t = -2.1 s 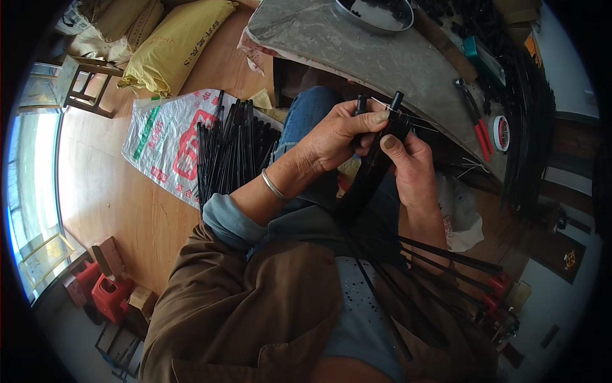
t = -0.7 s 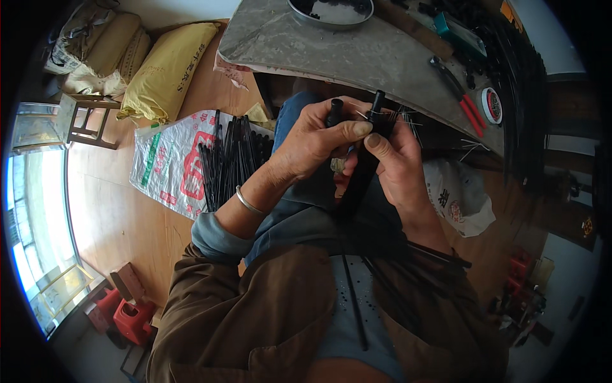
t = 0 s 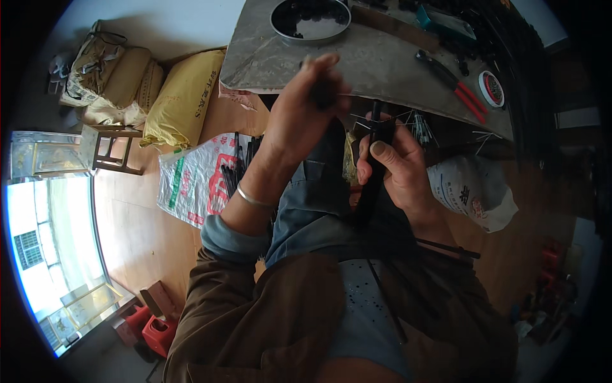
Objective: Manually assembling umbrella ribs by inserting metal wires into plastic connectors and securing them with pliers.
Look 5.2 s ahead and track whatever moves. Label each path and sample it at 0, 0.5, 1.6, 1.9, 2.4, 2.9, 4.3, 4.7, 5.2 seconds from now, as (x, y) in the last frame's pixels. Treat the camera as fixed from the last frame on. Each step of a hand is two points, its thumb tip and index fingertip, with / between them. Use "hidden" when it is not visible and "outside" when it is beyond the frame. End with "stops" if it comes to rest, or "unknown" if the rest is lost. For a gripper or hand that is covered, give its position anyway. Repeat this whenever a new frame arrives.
bundle of black umbrella ribs: (372, 182) (381, 185) (377, 190) (378, 190) (376, 186) (375, 185) (378, 186) (383, 176) (373, 155)
black plastic tube connector: (323, 93) (386, 83) (383, 83) (384, 84) (374, 83) (374, 85) (377, 96) (382, 88) (393, 65)
left hand: (307, 66)/(340, 64) (387, 83)/(397, 80) (385, 88)/(396, 76) (387, 92)/(393, 79) (373, 87)/(384, 82) (371, 89)/(380, 86) (381, 147)/(383, 125) (377, 133)/(382, 109) (396, 106)/(382, 80)
right hand: (377, 141)/(368, 118) (386, 147)/(378, 141) (379, 139)/(373, 132) (379, 139)/(372, 134) (377, 139)/(370, 133) (376, 138)/(368, 132) (376, 155)/(369, 158) (386, 144)/(364, 127) (383, 110)/(380, 93)

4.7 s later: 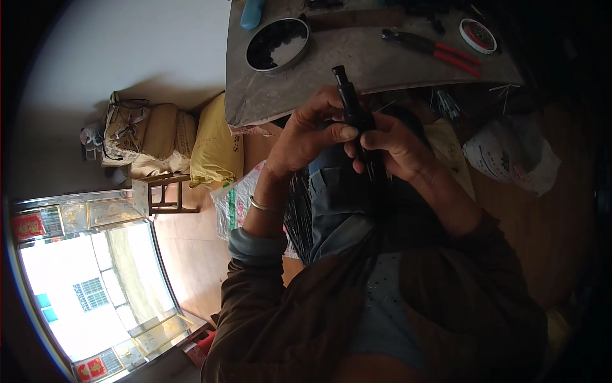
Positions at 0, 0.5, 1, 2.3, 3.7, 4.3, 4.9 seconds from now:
bundle of black umbrella ribs: (373, 168) (360, 150) (358, 149) (358, 160) (374, 165) stops
black plastic tube connector: (344, 86) (348, 60) (350, 65) (341, 80) (372, 88) (366, 86) (365, 91)
left hand: (353, 129)/(352, 105) (360, 98)/(344, 78) (359, 101)/(356, 89) (357, 109)/(355, 100) (372, 120)/(383, 109) (357, 107)/(387, 112) (360, 111)/(391, 113)
right hand: (364, 137)/(346, 126) (356, 105)/(352, 89) (357, 114)/(363, 99) (354, 124)/(365, 136) (375, 142)/(368, 124) (376, 142)/(358, 113) (375, 144)/(365, 122)

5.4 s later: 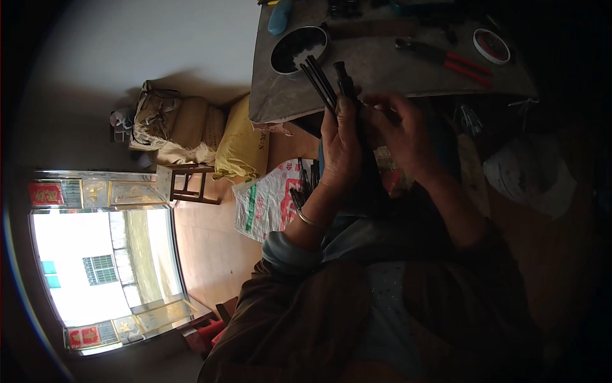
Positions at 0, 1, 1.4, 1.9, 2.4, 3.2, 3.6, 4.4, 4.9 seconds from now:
bundle of black umbrella ribs: (363, 153) (361, 150) (351, 146) (356, 149) (360, 154) (356, 156) (358, 154) stops
black plastic tube connector: (344, 81) (344, 85) (334, 81) (339, 80) (356, 80) (350, 86) (353, 86) (359, 86) (359, 84)
red-handled pliers: (445, 58) (445, 58) (442, 43) (409, 119) (417, 162) (418, 155) (426, 162) (414, 175) (439, 153)
left hand: (338, 97)/(360, 91) (348, 108)/(368, 100) (336, 100)/(360, 112) (342, 97)/(360, 110) (357, 102)/(369, 111) (338, 102)/(373, 121) (341, 104)/(376, 119) (341, 104)/(380, 124) (349, 99)/(380, 120)
right hand: (366, 117)/(372, 102) (422, 77)/(424, 76) (441, 49)/(452, 48) (422, 123)/(420, 110) (419, 165)/(421, 164) (425, 174)/(415, 163) (438, 184)/(426, 168) (410, 186)/(415, 205) (427, 170)/(440, 177)

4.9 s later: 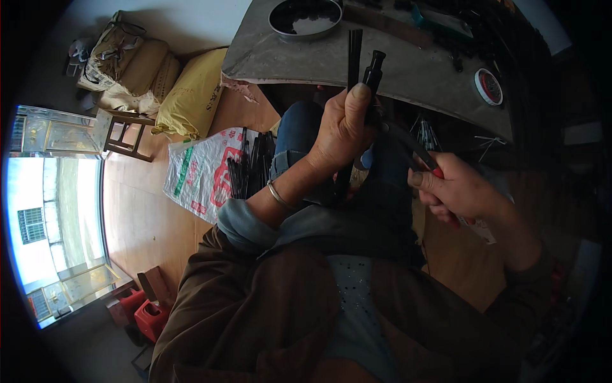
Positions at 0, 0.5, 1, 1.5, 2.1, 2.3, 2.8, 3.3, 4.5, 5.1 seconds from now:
black plastic tube connector: (374, 72) (364, 66) (378, 80) (354, 64) (360, 66) (363, 71) (355, 73) (354, 74) (373, 76) (375, 74)
red-handled pliers: (426, 163) (435, 128) (423, 135) (422, 122) (406, 162) (408, 163) (412, 156) (420, 154) (413, 167) (407, 165)
left hand: (362, 82)/(377, 114) (350, 77)/(370, 112) (355, 85)/(377, 124) (362, 82)/(368, 108) (374, 87)/(375, 101) (374, 89)/(375, 103) (354, 87)/(368, 105) (371, 106)/(371, 109) (360, 86)/(379, 117) (356, 74)/(387, 117)
right hand: (412, 177)/(420, 185) (446, 143)/(452, 128) (428, 137)/(433, 128) (438, 132)/(434, 110) (409, 174)/(403, 168) (409, 185)/(401, 173) (417, 179)/(406, 159) (427, 177)/(420, 164) (412, 180)/(404, 179) (403, 175)/(390, 191)

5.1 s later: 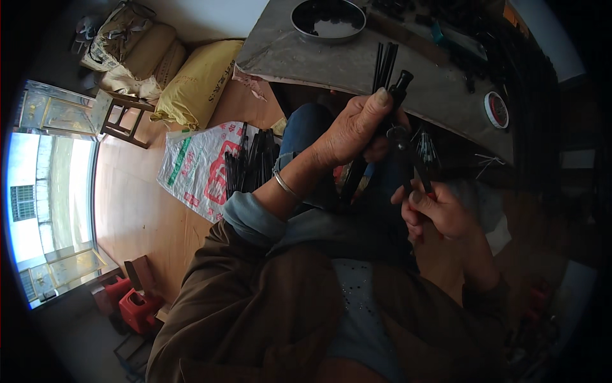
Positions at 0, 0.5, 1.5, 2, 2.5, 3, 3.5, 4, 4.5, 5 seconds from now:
bundle of black umbrella ribs: (368, 144) (362, 142) (370, 137) (371, 138) (378, 142) (370, 140) (349, 130) stops
black plastic tube connector: (399, 89) (391, 83) (385, 79) (389, 83) (399, 87) (383, 79) (359, 66) (357, 64) (362, 65) (362, 64)
red-handled pliers: (417, 180) (404, 185) (497, 92) (494, 91) (497, 91) (506, 92) (414, 82) (391, 88) (394, 93) (394, 93)
left hand: (383, 87)/(403, 131) (379, 83)/(396, 124) (379, 83)/(392, 115) (385, 88)/(395, 120) (395, 95)/(402, 125) (381, 87)/(394, 112) (352, 77)/(375, 85) (351, 75)/(367, 88) (357, 75)/(370, 94) (357, 76)/(370, 95)
right hand: (412, 189)/(397, 203) (399, 183)/(393, 216) (496, 99)/(500, 97) (493, 100)/(498, 101) (496, 98)/(502, 96) (491, 85)/(486, 93) (389, 83)/(381, 102) (375, 85)/(368, 104) stops

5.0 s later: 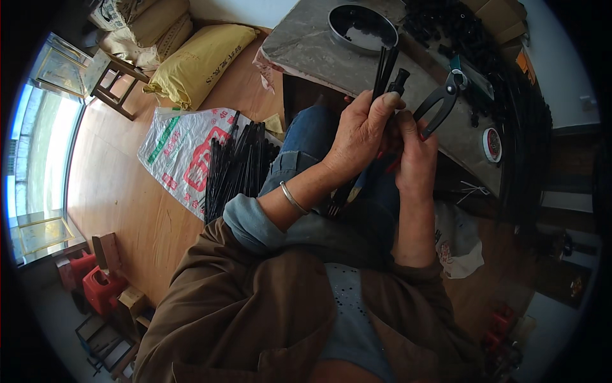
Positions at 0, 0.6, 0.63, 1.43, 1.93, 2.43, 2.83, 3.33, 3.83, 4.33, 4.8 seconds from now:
bundle of black umbrella ribs: (367, 144) (353, 147) (357, 148) (375, 157) (372, 155) (376, 140) (370, 131) (369, 107) (433, 162) (385, 158) (386, 161)
black plastic tube connector: (398, 83) (385, 79) (389, 79) (412, 99) (408, 96) (404, 88) (385, 70) (307, 35) hidden hidden hidden
red-handled pliers: (427, 120) (427, 151) (427, 165) (435, 198) (437, 191) (430, 162) (436, 108) (444, 109) stops
left hand: (392, 94)/(396, 114) (378, 81)/(396, 114) (377, 81)/(395, 114) (401, 98)/(407, 138) (400, 95)/(407, 132) (393, 91)/(403, 115) (400, 88)/(387, 95) (322, 26)/(333, 47) (471, 184)/(472, 152) (412, 130)/(414, 126) (415, 126)/(406, 141)
right hand: (406, 108)/(395, 120) (420, 150)/(409, 142) (417, 168)/(406, 157) (420, 195)/(411, 197) (428, 193)/(417, 187) (419, 169)/(420, 158) (416, 107)/(433, 105) (420, 184)/(408, 158) (410, 158)/(415, 155) (391, 146)/(393, 142) (398, 156)/(394, 158)

